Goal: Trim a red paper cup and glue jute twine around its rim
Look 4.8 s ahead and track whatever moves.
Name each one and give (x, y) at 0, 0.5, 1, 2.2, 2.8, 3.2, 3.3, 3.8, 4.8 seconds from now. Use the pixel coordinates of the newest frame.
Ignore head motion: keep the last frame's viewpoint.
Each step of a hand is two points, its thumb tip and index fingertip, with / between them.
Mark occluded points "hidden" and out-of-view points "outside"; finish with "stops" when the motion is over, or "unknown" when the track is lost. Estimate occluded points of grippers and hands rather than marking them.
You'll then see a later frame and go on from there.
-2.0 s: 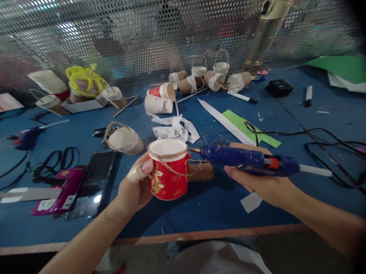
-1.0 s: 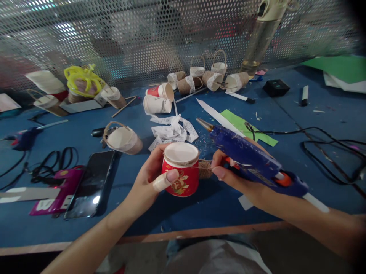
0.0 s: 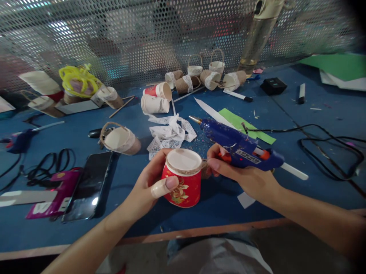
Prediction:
red paper cup: (183, 178) (185, 182) (185, 184) (186, 182) (173, 178) (165, 171) (164, 171) (166, 167) (167, 165)
blue hot glue gun: (238, 145) (239, 148) (241, 153) (239, 160) (246, 162) (248, 176) (248, 176) (250, 177) (245, 175)
left hand: (175, 179)/(181, 158) (175, 178)/(187, 159) (174, 175)/(192, 163) (183, 191)/(188, 150) (157, 169)/(181, 146) (150, 165)/(169, 138) (149, 169)/(169, 139) (156, 167)/(171, 142) (163, 168)/(169, 140)
right hand: (204, 160)/(213, 168) (203, 163)/(213, 164) (206, 165)/(219, 161) (204, 170)/(212, 165) (212, 167)/(231, 171) (220, 175)/(238, 181) (221, 174)/(238, 180) (225, 172)/(243, 178) (223, 174)/(243, 176)

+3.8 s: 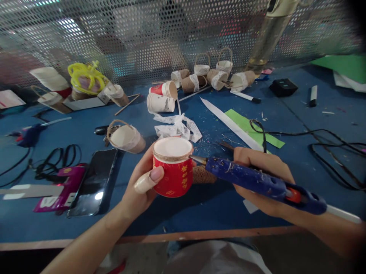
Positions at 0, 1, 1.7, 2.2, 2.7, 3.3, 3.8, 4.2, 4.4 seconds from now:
red paper cup: (173, 167) (173, 165) (173, 167) (171, 170) (179, 174) (183, 172) (187, 164) (189, 175) (189, 177)
blue hot glue gun: (259, 182) (254, 179) (256, 178) (256, 169) (255, 159) (260, 165) (303, 150) (274, 151) (267, 148)
left hand: (163, 167)/(177, 142) (169, 168)/(175, 140) (162, 165)/(177, 141) (157, 170)/(176, 142) (166, 173)/(182, 149) (180, 174)/(182, 151) (186, 172)/(182, 143) (184, 175)/(191, 152) (185, 177)/(192, 156)
right hand: (231, 175)/(252, 183) (230, 177)/(251, 180) (229, 178)/(249, 183) (230, 173)/(244, 178) (217, 175)/(221, 157) (214, 178)/(226, 169) (225, 158)/(242, 157) (222, 165)/(226, 166) (223, 165)/(225, 171)

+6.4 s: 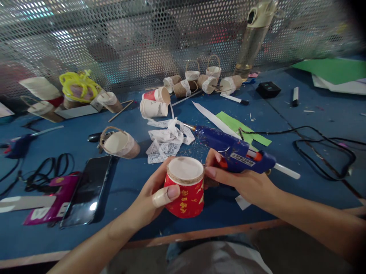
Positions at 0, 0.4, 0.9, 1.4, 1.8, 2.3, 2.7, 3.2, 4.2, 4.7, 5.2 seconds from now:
red paper cup: (185, 187) (188, 189) (186, 184) (183, 182) (181, 183) (183, 179) (183, 178) (178, 176) (168, 167) stops
blue hot glue gun: (234, 152) (233, 150) (232, 149) (230, 150) (230, 151) (233, 153) (232, 154) (236, 158) (244, 182) (246, 183) (244, 177)
left hand: (175, 189)/(188, 165) (179, 188)/(192, 161) (170, 168)/(190, 158) (169, 163)/(185, 156) (166, 166)/(181, 155) (187, 186)/(186, 151) (182, 179)/(181, 159) (182, 181)/(180, 152) (167, 174)/(164, 149) (164, 173)/(164, 147) (161, 175)/(165, 146)
right hand: (199, 175)/(212, 176) (201, 169)/(212, 172) (199, 169)/(211, 170) (196, 170)/(211, 173) (196, 170)/(209, 173) (198, 169)/(208, 173) (199, 169)/(208, 171) (202, 174)/(212, 167) (219, 180)/(237, 181) (222, 180)/(239, 181) (223, 177)/(240, 180)

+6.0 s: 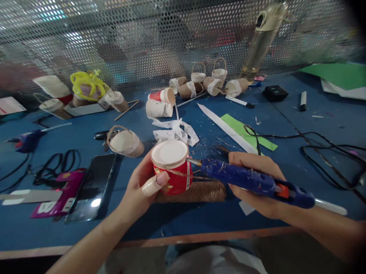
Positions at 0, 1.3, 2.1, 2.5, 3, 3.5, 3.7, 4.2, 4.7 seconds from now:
red paper cup: (172, 167) (177, 163) (180, 169) (182, 173) (182, 176) stops
blue hot glue gun: (252, 180) (241, 175) (244, 163) (238, 160) (235, 161) (234, 158) (234, 157) (234, 157) (233, 153)
left hand: (166, 172)/(171, 144) (187, 170)/(176, 147) (193, 176)/(180, 155) (190, 180)/(183, 160) (185, 179)/(183, 163) (184, 174)/(188, 157) (184, 175)/(188, 155) (183, 174)/(188, 157) (177, 169)/(187, 156)
right hand: (228, 182)/(243, 185) (203, 192)/(206, 172) (207, 174)/(212, 170) (204, 173)/(213, 168) (204, 177)/(214, 168) (206, 168)/(214, 166) (206, 169)/(215, 167) (204, 170)/(216, 168) (201, 169)/(215, 166)

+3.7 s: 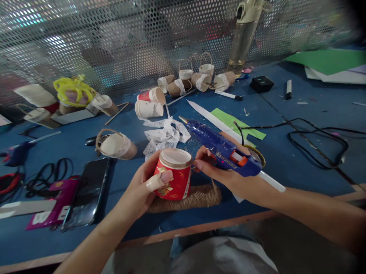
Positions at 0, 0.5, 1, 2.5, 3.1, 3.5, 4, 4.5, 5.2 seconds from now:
red paper cup: (174, 174) (174, 175) (174, 175) (150, 174) (160, 179) (167, 170) (173, 168) (165, 163) (164, 161)
blue hot glue gun: (221, 149) (221, 148) (220, 145) (230, 167) (228, 152) (225, 148) (230, 149) (232, 160) (234, 171)
jute twine spool: (186, 200) (186, 200) (186, 200) (196, 180) (142, 142) stops
left hand: (173, 171)/(179, 152) (172, 170)/(179, 154) (167, 166)/(178, 153) (137, 186)/(148, 148) (139, 178)/(166, 149) (152, 155)/(178, 157) (168, 162)/(180, 155) (158, 159)/(171, 146) (164, 163)/(163, 143)
right hand: (195, 163)/(203, 160) (193, 164)/(205, 161) (190, 163)/(204, 160) (208, 184)/(215, 166) (200, 169)/(200, 142) (193, 167)/(198, 154) (196, 167)/(200, 160) (207, 167)/(221, 167) (214, 174)/(228, 174)

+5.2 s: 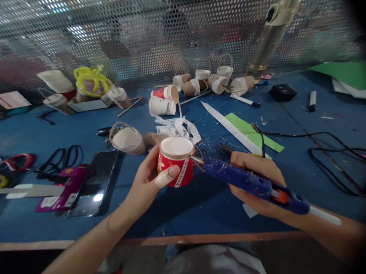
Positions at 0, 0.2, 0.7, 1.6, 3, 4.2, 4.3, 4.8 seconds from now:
red paper cup: (176, 162) (176, 162) (175, 162) (176, 163) (175, 166) (189, 168) (189, 168) (191, 171)
blue hot glue gun: (250, 183) (251, 184) (252, 185) (252, 179) (255, 177) (249, 169) (249, 166) (244, 157)
left hand: (177, 165)/(175, 143) (175, 165)/(175, 143) (172, 165)/(175, 144) (170, 162)/(177, 142) (165, 162)/(178, 148) (196, 176)/(188, 153) (195, 175)/(188, 153) (190, 172)/(190, 155)
right hand: (226, 182)/(244, 185) (227, 181)/(245, 184) (227, 182)/(246, 185) (227, 181)/(245, 183) (229, 180)/(243, 185) (212, 176)/(219, 170) (214, 170)/(220, 168) (211, 165)/(221, 167)

